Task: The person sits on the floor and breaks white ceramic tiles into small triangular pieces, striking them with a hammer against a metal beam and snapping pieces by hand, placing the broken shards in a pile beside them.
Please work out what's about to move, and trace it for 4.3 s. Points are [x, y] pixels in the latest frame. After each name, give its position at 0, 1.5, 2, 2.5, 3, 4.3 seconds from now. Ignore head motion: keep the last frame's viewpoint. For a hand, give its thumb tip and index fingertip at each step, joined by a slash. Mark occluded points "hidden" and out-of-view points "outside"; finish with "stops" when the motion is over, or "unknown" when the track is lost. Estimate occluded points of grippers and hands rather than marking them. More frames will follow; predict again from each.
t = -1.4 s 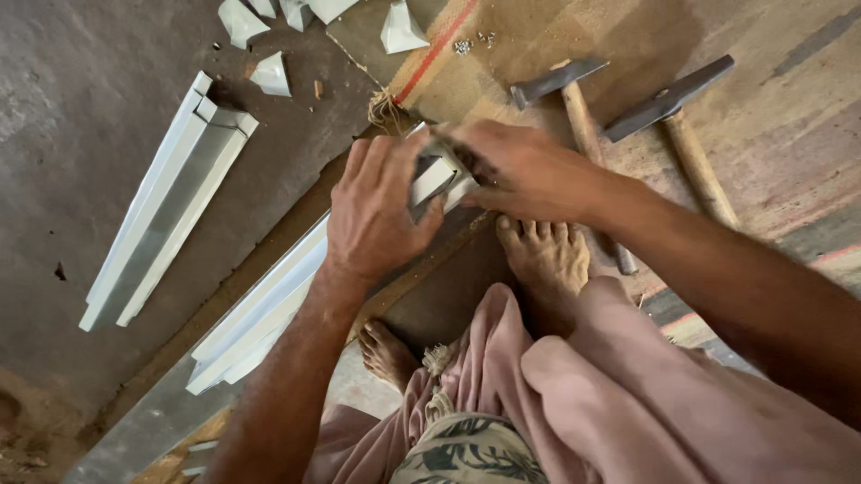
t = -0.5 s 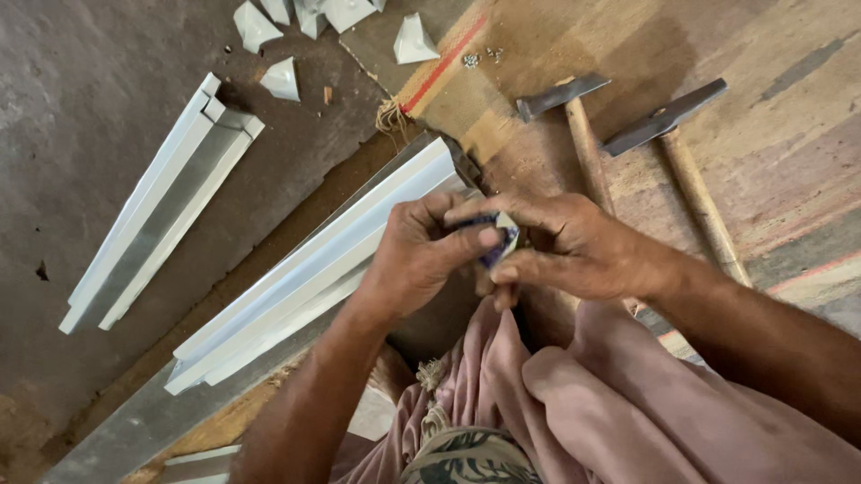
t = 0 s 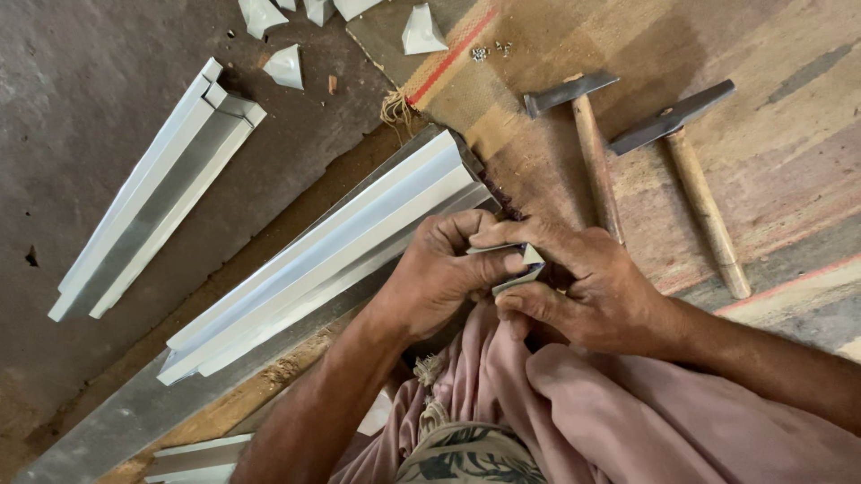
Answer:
long folded white metal channel: [323, 261] [323, 261] [323, 254] [318, 251] [328, 242] [303, 254]
small white triangular corner piece: [517, 265] [476, 213] [486, 147] [474, 145] [470, 131] [450, 130]
left hand: [514, 262]/[515, 256] [474, 222]/[496, 217] [460, 202]/[434, 135] [464, 202]/[443, 120] [480, 186]/[454, 107] [462, 174]/[435, 119]
right hand: [507, 300]/[482, 239] [485, 244]/[473, 183] [498, 169]/[481, 114] [491, 172]/[471, 123] [497, 151]/[478, 102] [478, 199]/[459, 103]

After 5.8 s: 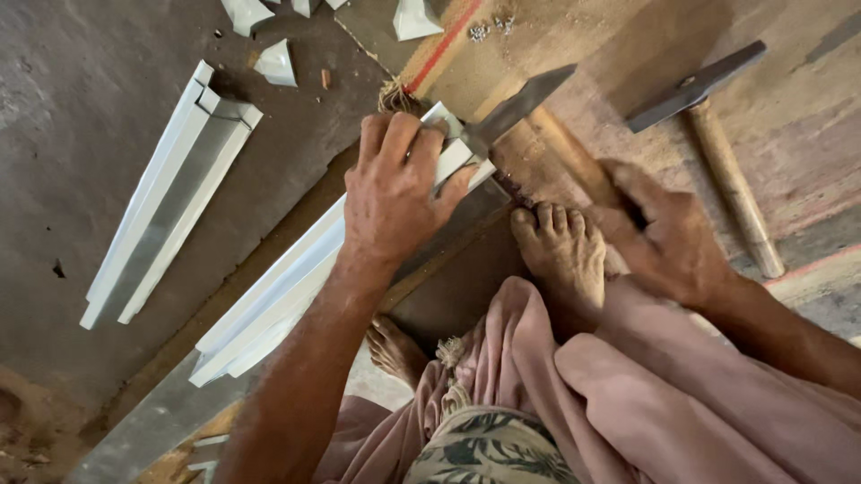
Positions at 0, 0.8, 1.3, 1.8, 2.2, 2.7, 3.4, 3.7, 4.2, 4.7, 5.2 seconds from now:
long folded white metal channel: [327, 255] [320, 261] [299, 259] [307, 226] [299, 237] [280, 223] [308, 238] [304, 239] [302, 249] stops
small white triangular corner piece: [451, 132] [446, 136] [434, 129] [423, 121] [414, 115] [393, 100] [430, 133] [428, 131] [441, 126] [444, 121] [442, 113]
small wooden-handled hammer: [565, 148] [562, 100] stops
large wooden-handled hammer: [712, 134] [712, 134] [712, 134] [712, 134] [712, 134] [712, 134] [723, 134] [625, 174] [614, 166] [603, 158] [550, 144]
left hand: [469, 175]/[441, 133] [464, 182]/[437, 143] [468, 186]/[460, 142] [415, 110]/[416, 96] [410, 79]/[418, 103] [386, 62]/[401, 82] [429, 99]/[432, 123] [425, 95]/[447, 116] [434, 91]/[464, 91] [434, 90]/[466, 93] [435, 86]/[470, 79]
right hand: [596, 216]/[598, 172] [518, 188]/[478, 151] [517, 139]/[504, 126] [510, 31]/[512, 11] [563, 0]/outside [431, 135]/[442, 123] [694, 188]/[731, 178] [628, 228]/[628, 238] [473, 209]/[493, 214] [592, 238]/[620, 234] [568, 230]/[596, 226]

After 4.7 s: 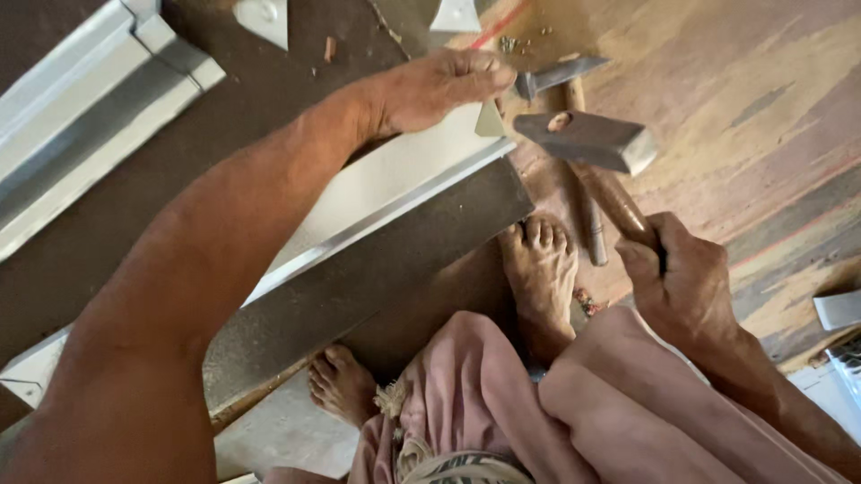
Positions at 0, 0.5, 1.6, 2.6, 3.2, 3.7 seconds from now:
long folded white metal channel: [289, 246] [288, 245] [291, 242] [307, 319] [341, 315] [354, 320]
small white triangular corner piece: [488, 121] [489, 112] [488, 108] [516, 166] [517, 195] [509, 198]
large wooden-handled hammer: [603, 181] [553, 164] [838, 264] [703, 68] [673, 108] [673, 108]
left hand: [507, 85]/[503, 100] [509, 81]/[513, 86] [498, 48]/[504, 59] [527, 226]/[569, 179] [488, 239]/[528, 182] [487, 247]/[525, 185]
right hand: [619, 249]/[633, 247] [597, 241]/[619, 239] [522, 230]/[530, 213] [674, 97]/[689, 73] [554, 20]/[560, 20] [520, 209]/[533, 199]

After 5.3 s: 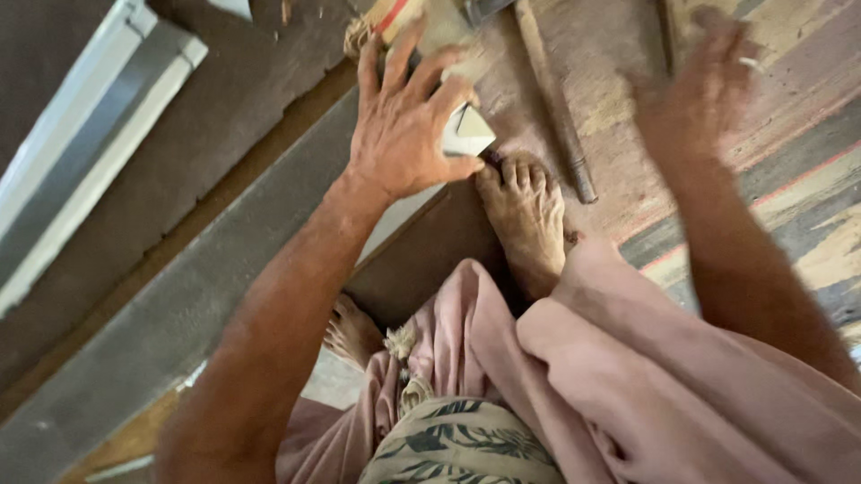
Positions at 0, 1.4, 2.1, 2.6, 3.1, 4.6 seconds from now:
long folded white metal channel: [370, 239] [320, 267] [311, 262] [308, 262] [301, 264] [265, 246]
small white triangular corner piece: [472, 126] [461, 114] [456, 115] [456, 113] [451, 103] [375, 99]
small wooden-handled hammer: [542, 67] [542, 67] [542, 67] [542, 67] [542, 67] [476, 98]
large wooden-handled hammer: [671, 34] [525, 134] [747, 117] [795, 203] [534, 122] [688, 16]
left hand: [473, 164]/[466, 99] [469, 167]/[458, 90] [462, 180]/[431, 39] [464, 174]/[429, 31] [468, 169]/[432, 28] [378, 171]/[351, 83]
right hand: [626, 66]/[702, 19] [575, 198]/[601, 188] [624, 185]/[629, 185] [635, 176]/[633, 145] [610, 162]/[618, 151] [534, 148]/[528, 99]

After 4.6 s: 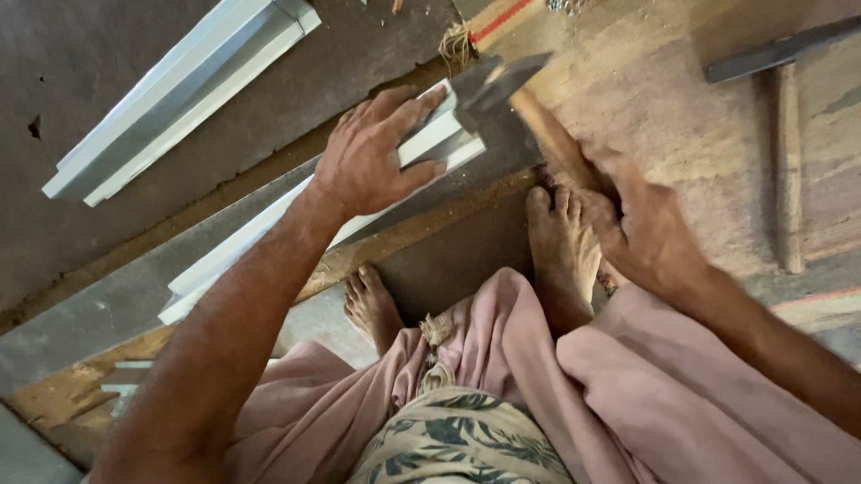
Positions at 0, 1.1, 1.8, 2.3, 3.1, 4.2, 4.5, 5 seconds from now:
long folded white metal channel: [323, 215] [325, 217] [319, 226] outside hidden hidden hidden hidden
small white triangular corner piece: [455, 108] [477, 109] [429, 98] hidden hidden hidden hidden hidden
small wooden-handled hammer: [549, 132] [641, 137] [618, 134] [600, 132] stops
long folded white metal channel: [175, 94] [175, 94] [175, 94] [175, 94] [146, 83] [220, 208] [157, 205] [264, 159]
small white triangular corner piece: outside outside outside outside outside outside [382, 41] [463, 99]
left hand: [439, 172]/[437, 88] [437, 171]/[458, 136] [379, 181]/[381, 122] [248, 441]/[248, 413] [204, 119]/[156, 49] [350, 194]/[339, 130] [317, 129]/[291, 59] [434, 87]/[447, 99]
right hand: [592, 189]/[598, 141] [648, 191]/[660, 164] [600, 137]/[617, 108] [637, 165]/[661, 131] outside [365, 7]/outside [395, 42]/[389, 16] [466, 150]/[471, 59]

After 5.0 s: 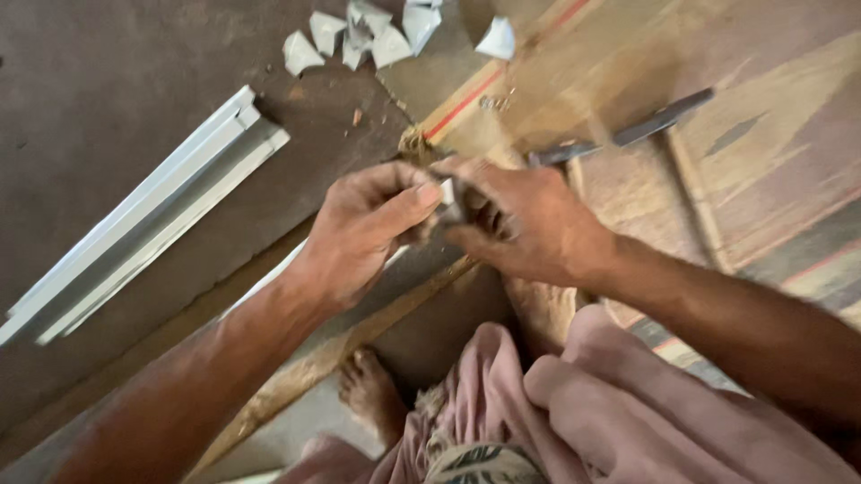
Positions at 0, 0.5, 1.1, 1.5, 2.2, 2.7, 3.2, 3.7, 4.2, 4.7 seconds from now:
small wooden-handled hammer: [576, 181] [576, 181] [576, 181] [576, 181] [581, 196] [606, 140] [542, 163] [554, 176] [546, 173] [562, 170]
long folded white metal channel: [280, 276] [320, 274] [381, 236] [381, 240] [378, 252] [395, 238] [393, 236] [388, 239] [378, 241] [368, 242]
small white triangular corner piece: [448, 198] [531, 157] [493, 163] [485, 162] [475, 167] [469, 172] stops
left hand: [424, 193]/[432, 199] [435, 244]/[427, 192] [488, 208]/[485, 150] [488, 197]/[485, 153] [501, 183]/[480, 153] [498, 183]/[478, 153] [489, 187]/[473, 155] [485, 190]/[470, 157] [481, 191]/[465, 163] [478, 194]/[465, 162]
right hand: [455, 236]/[446, 166] [544, 177]/[541, 132] [513, 183]/[495, 138] [527, 179]/[503, 146] [554, 211]/[570, 173] [587, 204]/[590, 195] [550, 199]/[543, 198] [548, 213]/[540, 213] [561, 225]/[559, 214] [515, 202]/[496, 161]

